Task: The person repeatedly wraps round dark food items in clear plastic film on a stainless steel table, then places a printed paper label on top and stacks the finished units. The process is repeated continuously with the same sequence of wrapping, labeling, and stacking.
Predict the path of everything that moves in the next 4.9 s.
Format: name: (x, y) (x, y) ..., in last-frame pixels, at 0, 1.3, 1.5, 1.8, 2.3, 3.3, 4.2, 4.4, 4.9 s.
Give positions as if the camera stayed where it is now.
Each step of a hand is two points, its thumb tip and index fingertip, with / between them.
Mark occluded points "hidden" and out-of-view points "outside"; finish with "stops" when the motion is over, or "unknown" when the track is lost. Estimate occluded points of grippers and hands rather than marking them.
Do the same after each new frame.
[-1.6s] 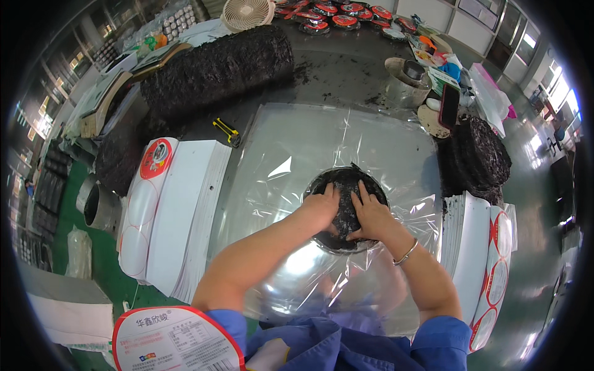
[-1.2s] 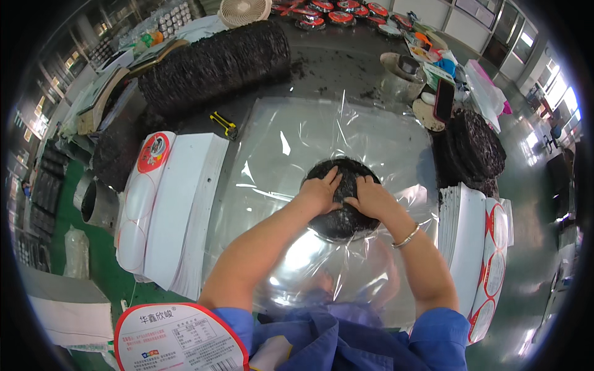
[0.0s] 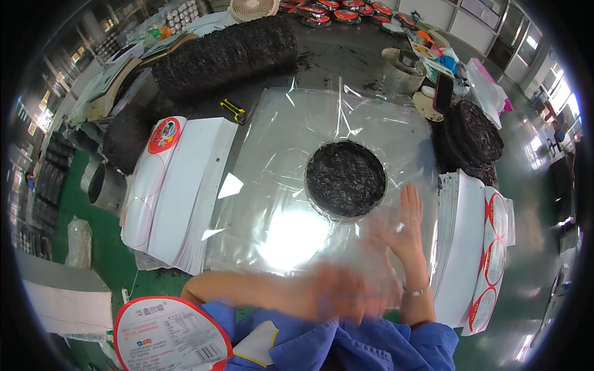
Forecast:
round dark seaweed cake: (346, 179) (345, 199) (345, 198) (342, 198) (343, 199) (351, 191) (342, 195) stops
clear plastic film sheet: (334, 190) (364, 175) (344, 193) (342, 197) (343, 199) (350, 191) (341, 195) stops
white round label with red rim: (173, 339) (173, 339) (173, 339) (173, 339) (173, 339) (197, 333) (345, 190) (346, 189) (346, 199)
metal ring mold: (346, 181) (346, 181) (346, 181) (346, 181) (346, 181) (346, 181) (346, 181) (346, 181) (343, 194)
left hand: (342, 311)/(364, 287) (325, 187)/(337, 180) (326, 187)/(342, 174) (326, 197)/(346, 185) (343, 201)/(351, 175) (352, 194)/(357, 174) (346, 171)/(360, 172) (349, 184)/(357, 175) (311, 170)/(314, 162)
right hand: (369, 227)/(389, 197) (370, 183)/(383, 164) (344, 212)/(353, 201) (348, 197)/(359, 180) (350, 212)/(360, 176) (186, 282)/(186, 278) (361, 180)/(369, 163) (336, 194)/(347, 164) (319, 218)/(316, 189)

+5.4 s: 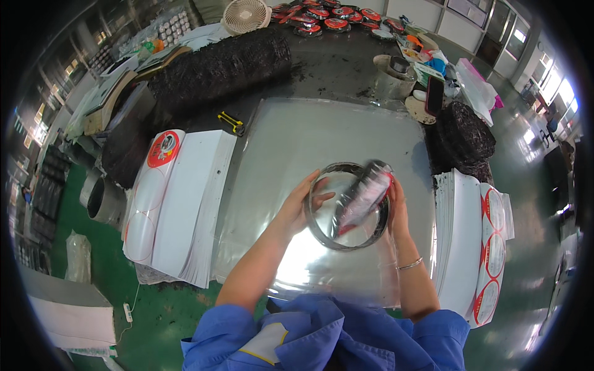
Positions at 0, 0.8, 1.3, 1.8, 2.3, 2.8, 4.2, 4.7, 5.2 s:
round dark seaweed cake: (362, 197) (379, 234) (383, 224) (350, 194) (355, 184) (306, 224) hidden hidden hidden
clear plastic film sheet: (362, 197) (379, 234) (383, 224) (350, 194) (355, 184) (306, 224) hidden hidden hidden
red round printed label: (163, 148) (160, 149) (163, 154) (127, 156) (356, 186) (312, 227) hidden hidden hidden
metal ring mold: (347, 207) (342, 180) stops
clear plastic film sheet: hidden hidden hidden hidden hidden hidden (345, 223) (346, 197) (342, 196)
left hand: (309, 181)/(320, 174) (186, 158)/(177, 150) (179, 160)/(175, 156) (131, 182)/(127, 174) (336, 229)/(353, 211) (318, 186)/(326, 160) (292, 247)/(293, 247) (281, 280)/(290, 276) (283, 276)/(290, 273)
right hand: (404, 193)/(391, 178) (410, 229)/(409, 216) (414, 220)/(412, 220) (396, 195)/(389, 185) (394, 193)/(391, 177) (394, 212)/(398, 197) (376, 227)/(385, 207) (463, 140)/(466, 135) (462, 141)/(463, 137)

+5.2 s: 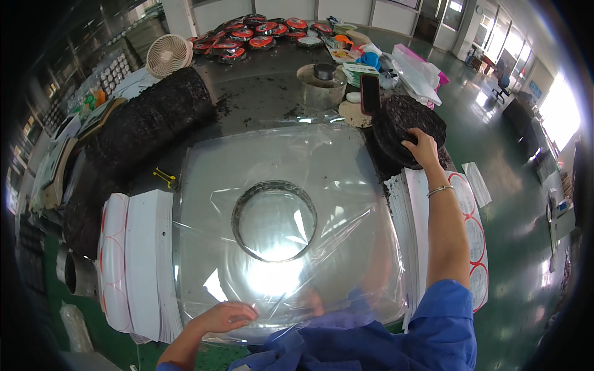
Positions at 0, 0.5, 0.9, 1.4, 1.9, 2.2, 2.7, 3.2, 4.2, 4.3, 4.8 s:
round dark seaweed cake: (413, 121) (285, 166) (263, 225) (273, 220) (261, 231) (261, 231) (274, 238) stops
clear plastic film sheet: (288, 232) (268, 241) (272, 237) (275, 232) (266, 241) (260, 252) (270, 226) (265, 222) (286, 233) (286, 233) (282, 242)
left hand: (249, 323)/(255, 319) (244, 289)/(247, 281) (266, 247)/(258, 208) (281, 255)/(273, 209) (292, 293)/(295, 274) (300, 324)/(299, 306) (287, 255)/(280, 238) (243, 248)/(241, 237) (267, 241)/(288, 225) (267, 241)/(289, 226) (273, 244)/(291, 222)
right hand: (409, 137)/(410, 132) (325, 216)/(319, 208) (293, 254)/(277, 206) (297, 246)/(281, 204) (305, 252)/(306, 238) (317, 316)/(317, 289) (294, 258)/(303, 249) (289, 269)/(292, 254) (291, 222)/(297, 219) (294, 216)/(299, 216) (306, 232)/(301, 229)

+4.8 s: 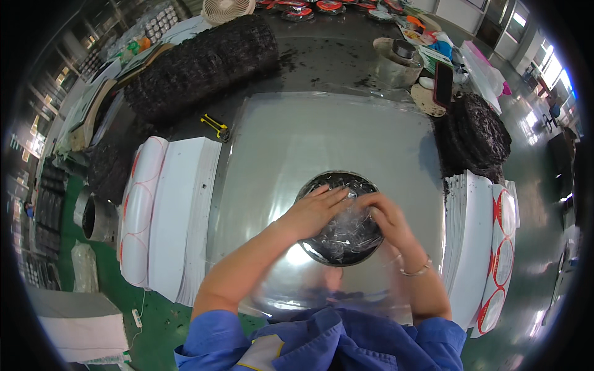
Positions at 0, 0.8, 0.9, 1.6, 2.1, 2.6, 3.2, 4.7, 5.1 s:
round dark seaweed cake: (340, 218) (340, 220) (341, 222) (335, 217) (325, 209) (325, 210) (341, 221) (354, 241) (395, 229)
clear plastic film sheet: (340, 218) (338, 218) (337, 219) (319, 207) (309, 199) (309, 199) (331, 211) (361, 232) (399, 223)
left hand: (325, 217)/(351, 198) (332, 250)/(343, 201) unknown
right hand: (368, 212)/(364, 208) (341, 243)/(347, 202) (341, 246)/(346, 203) (477, 307)/(497, 296) (470, 314)/(478, 310) (472, 312)/(475, 310) (489, 262)/(490, 251) (428, 234)/(416, 215) (437, 238)/(433, 220)

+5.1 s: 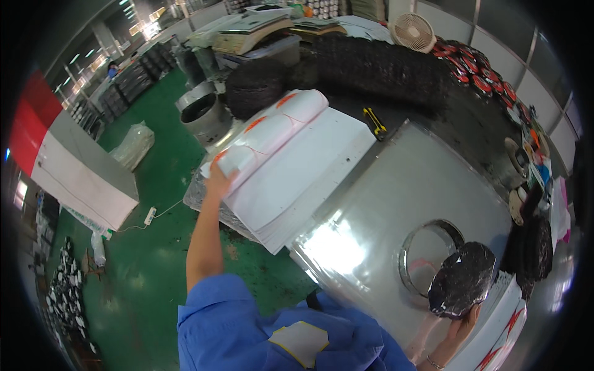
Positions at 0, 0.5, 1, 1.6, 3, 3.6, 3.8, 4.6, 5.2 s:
metal ring mold: (432, 259) (432, 259) (432, 259) (432, 259) (432, 259) (437, 268) (438, 286) (446, 239) (446, 239)
round dark seaweed cake: (461, 280) (456, 269) (454, 269) (454, 276) (461, 178) hidden hidden hidden hidden
clear plastic film sheet: (461, 280) (456, 269) (454, 269) (454, 276) (461, 178) hidden hidden hidden hidden
red round printed label: hidden (232, 166) (236, 167) (233, 165) (465, 178) hidden hidden hidden hidden
left hand: (235, 170)/(220, 163) (268, 214)/(272, 224) (245, 184)/(244, 179) (240, 184)/(233, 172) (448, 159)/(451, 139) (347, 281)/(346, 276) (343, 285)/(346, 280) (365, 279)/(369, 278) (349, 278)/(358, 276)
right hand: (476, 308)/(480, 293) (478, 296)/(479, 282) (476, 293)/(478, 280) (474, 301)/(473, 288) (469, 296)/(474, 284) (431, 309)/(438, 307) (447, 334)/(436, 322) (456, 282)/(471, 274) (551, 257)/(550, 254)

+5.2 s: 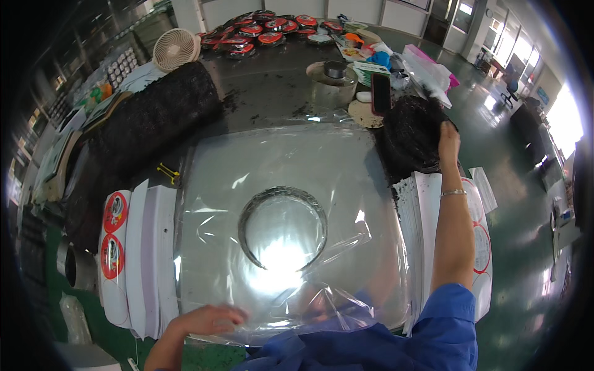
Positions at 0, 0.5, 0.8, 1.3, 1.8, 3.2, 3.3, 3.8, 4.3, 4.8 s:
round dark seaweed cake: (420, 125) (271, 232) (284, 225) (285, 224) (285, 224) (283, 232) (284, 233) (282, 238) stops
clear plastic film sheet: (292, 232) (292, 232) (290, 235) (287, 232) (288, 230) (293, 191) (297, 205) (293, 237) (295, 236) (282, 233)
left hand: (235, 327)/(242, 319) (277, 254)/(265, 213) (281, 255)/(274, 212) (269, 219)/(272, 201) (271, 253)/(269, 249) (289, 252)/(283, 244) (282, 254)/(280, 240) (265, 227)/(282, 222) (289, 238)/(288, 212) (290, 249)/(286, 218)
right hand: (443, 124)/(440, 122) (301, 261)/(291, 202) (306, 258)/(297, 209) (296, 261)/(292, 261) (282, 259)/(286, 256) (303, 230)/(308, 200) (289, 251)/(283, 223) (294, 244)/(300, 221) (310, 253)/(304, 220) (355, 236)/(359, 205)

